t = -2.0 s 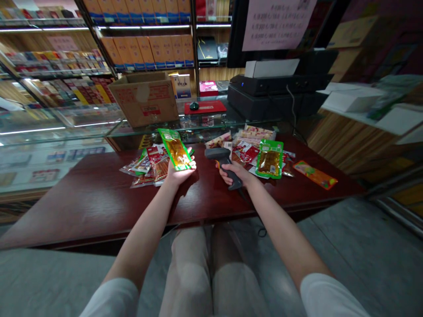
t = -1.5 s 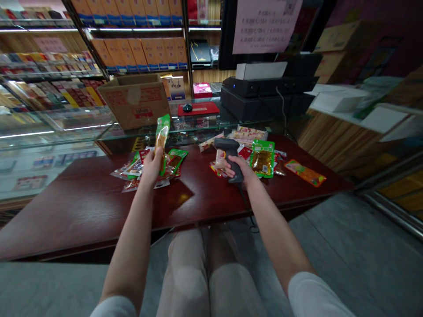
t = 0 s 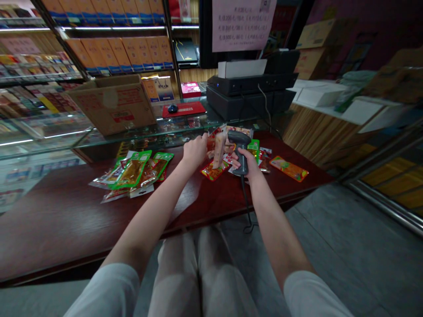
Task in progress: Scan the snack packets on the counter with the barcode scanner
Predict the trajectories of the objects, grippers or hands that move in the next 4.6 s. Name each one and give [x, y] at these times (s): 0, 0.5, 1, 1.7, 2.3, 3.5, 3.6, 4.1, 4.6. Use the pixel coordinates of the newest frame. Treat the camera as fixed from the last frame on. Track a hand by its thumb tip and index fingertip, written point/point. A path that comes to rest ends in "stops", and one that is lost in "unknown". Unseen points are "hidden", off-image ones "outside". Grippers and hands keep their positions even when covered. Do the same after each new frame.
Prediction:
gray barcode scanner: [241, 148] [239, 149] [220, 162] [225, 159] [235, 151] [237, 150] [237, 150] [225, 160] [218, 165]
red and clear spicy strip packet: [211, 144] [175, 127] [156, 143] [157, 143] [141, 166] stops
small red-orange snack packet: [214, 171] [214, 171] [214, 171] [214, 171] [214, 171] [199, 165] [198, 165] [172, 157] [170, 159]
pale wrapped snack bar: [219, 150] [198, 157] stops
left hand: [209, 147]/[208, 142] [182, 150]/[174, 145] [167, 153]/[171, 150] [162, 155]/[166, 153] [139, 164]/[132, 153] [199, 165]/[200, 158] [197, 165]/[198, 157] [175, 161]/[171, 155] [171, 156]/[172, 155]
right hand: [237, 148]/[237, 152] [234, 151]/[235, 155] [219, 166]/[219, 167] [222, 164]/[223, 165] [232, 155]/[229, 156] [235, 153]/[233, 156] [235, 153]/[232, 155] [224, 161]/[220, 163] [217, 168]/[214, 171]

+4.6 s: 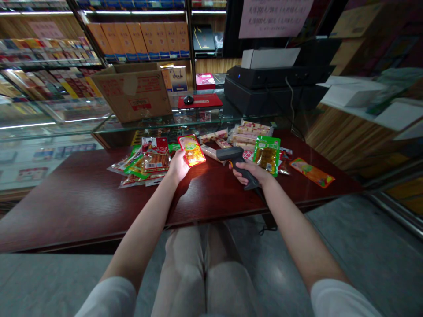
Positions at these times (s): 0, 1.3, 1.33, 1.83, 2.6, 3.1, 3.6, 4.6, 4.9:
gray barcode scanner: [237, 162] [250, 151] [250, 151] [242, 157] stops
small red-orange snack packet: [192, 151] [173, 154] stops
pale wrapped snack bar: [210, 152] [215, 153] [215, 153] [206, 153] [177, 139] [146, 148] [129, 156] stops
pale wrapped snack bar: [212, 137] [212, 137] [212, 137] [212, 137] [212, 137] [212, 137] [212, 137] [206, 139] [202, 146]
left hand: [187, 148]/[188, 147] [208, 156]/[207, 148] [208, 157]/[206, 149] [200, 158]/[196, 147] [176, 148]/[170, 140] [149, 158]/[140, 153] [157, 148]/[151, 141] [196, 151]/[195, 140] [192, 158]/[194, 149]
right hand: [236, 164]/[232, 167] [247, 153]/[245, 156] [247, 153]/[245, 156] [240, 160]/[233, 161] [242, 159]/[236, 160] [241, 159]/[235, 160] stops

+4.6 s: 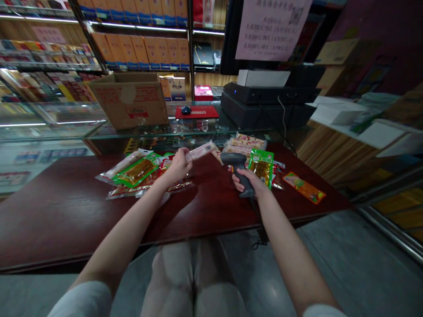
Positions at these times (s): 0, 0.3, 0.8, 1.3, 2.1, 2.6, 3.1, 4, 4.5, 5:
gray barcode scanner: [239, 167] [237, 168] [238, 167] [243, 163] [250, 164] [248, 163] [236, 170] [250, 164] [289, 170] [290, 176]
pale wrapped snack bar: [201, 151] [197, 157] [199, 159] [169, 149] [129, 161] stops
pale speckled snack bar: [217, 155] [217, 155] [217, 155] [217, 155] [214, 150] [213, 155] [188, 160] [142, 160] [142, 166] [142, 166]
green snack packet: [261, 167] [261, 167] [261, 167] [261, 167] [261, 167] [261, 167] [261, 167] [261, 167] [261, 167] [252, 164]
left hand: [191, 163]/[190, 151] [186, 169]/[189, 159] [188, 170]/[190, 161] [174, 162]/[172, 152] [230, 158]/[221, 149] [210, 154]/[212, 152] [181, 166]/[184, 160] [157, 167]/[154, 157] [251, 175]/[241, 167] [262, 175]/[250, 164]
right hand: [236, 170]/[230, 170] [234, 170]/[230, 171] [233, 170]/[231, 171] [239, 167]/[237, 170] [244, 164]/[246, 168] [242, 164]/[242, 167] [235, 173]/[229, 175] [247, 166]/[242, 167] [283, 173]/[280, 174] [286, 178]/[282, 178]

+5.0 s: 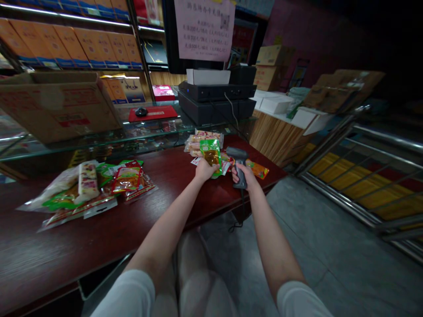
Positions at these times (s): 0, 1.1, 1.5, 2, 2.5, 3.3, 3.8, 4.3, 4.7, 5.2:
gray barcode scanner: [239, 161] [189, 176] [191, 175] [229, 163] [241, 164] [209, 170] [200, 172] [230, 166] [244, 164] [245, 164]
green snack packet: [211, 157] [149, 160] [103, 172] [106, 183] stops
white and red snack packet: [203, 168] [203, 168] [203, 168] [203, 168] [218, 166] [156, 173] [151, 185] [117, 176] [133, 175] [129, 183]
white and red snack packet: [196, 161] [196, 161] [196, 161] [196, 161] [196, 161] [196, 161] [196, 161] [196, 161] [196, 161] [214, 169]
left hand: [220, 165]/[210, 157] [151, 166]/[145, 161] [110, 178]/[99, 172] [166, 168]/[164, 160] [208, 171]/[211, 163] [166, 172]/[167, 170] [162, 180]/[166, 179] [130, 175]/[122, 171] [149, 175]/[147, 166] [221, 174]/[210, 169]
right hand: [236, 163]/[235, 164] [186, 180]/[184, 182] [187, 180]/[183, 180] [224, 166]/[226, 169] [238, 167]/[234, 167] [205, 173]/[203, 173] [196, 176]/[195, 176] [226, 169]/[227, 172] [240, 166]/[236, 166] [242, 167]/[238, 167]

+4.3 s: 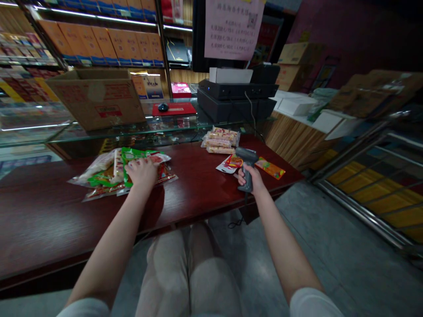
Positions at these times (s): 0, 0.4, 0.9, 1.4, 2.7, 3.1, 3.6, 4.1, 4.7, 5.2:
gray barcode scanner: [248, 163] [261, 163] [263, 163] [263, 163] [262, 164] [257, 162] [242, 161] [253, 164] [251, 165] [249, 163]
white and red snack packet: [156, 159] [165, 160] [167, 162] stops
white and red snack packet: [226, 166] [226, 166] [230, 165] [226, 161] [220, 172] [207, 152] [206, 152] [182, 142] [158, 162] [158, 164]
small red-orange snack packet: [233, 161] [233, 161] [233, 161] [233, 161] [233, 161] [233, 161] [233, 161] [233, 161] [233, 161] [219, 162]
left hand: [155, 163]/[148, 159] [172, 165]/[169, 157] [236, 171]/[225, 165] [215, 157]/[212, 166] [212, 180]/[207, 169] [203, 162]/[200, 157] [201, 164]/[201, 157] [177, 155]/[167, 144] [180, 165]/[169, 160] [220, 170]/[208, 162]
right hand: [243, 165]/[243, 169] [257, 165]/[252, 164] [260, 165]/[254, 165] [258, 165]/[253, 165] [258, 166]/[253, 166] [251, 164]/[248, 164] [237, 163]/[235, 165] [247, 165]/[246, 167] stops

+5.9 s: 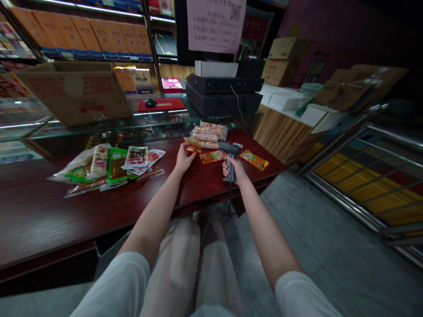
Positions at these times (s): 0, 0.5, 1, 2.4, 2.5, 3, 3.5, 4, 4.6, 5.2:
gray barcode scanner: [231, 157] [226, 157] [228, 157] [230, 157] [230, 156] [233, 155] [228, 159] [227, 159] [253, 145] [232, 148]
small red-orange snack packet: [192, 145] [194, 143] [195, 142] [135, 153] stops
small red-orange snack packet: [212, 157] [212, 157] [212, 157] [212, 157] [212, 157] [208, 150] [189, 138] [195, 140] [162, 143] [150, 156]
long orange snack packet: [254, 159] [254, 159] [254, 159] [254, 159] [254, 159] [254, 159] [254, 159] [254, 159] [254, 159] [226, 154]
dark red clear snack packet: [229, 154] [229, 154] [229, 154] [229, 154] [229, 154] [229, 154] [229, 154] [229, 154] [229, 154] [218, 156]
left hand: [196, 153]/[191, 144] [196, 153]/[193, 145] [196, 154]/[196, 145] [178, 156]/[169, 150] [195, 156]/[188, 150] [205, 159]/[198, 151] [191, 147]/[183, 139] [197, 152]/[192, 138] [160, 146]/[155, 136] [206, 154]/[201, 150]
right hand: [226, 158]/[227, 160] [224, 160]/[222, 162] [225, 160]/[224, 163] [227, 157]/[228, 162] [228, 156]/[229, 162] [228, 155]/[230, 159] [226, 159]/[221, 160] [225, 161]/[221, 162] [248, 147]/[244, 148] [229, 147]/[228, 149]

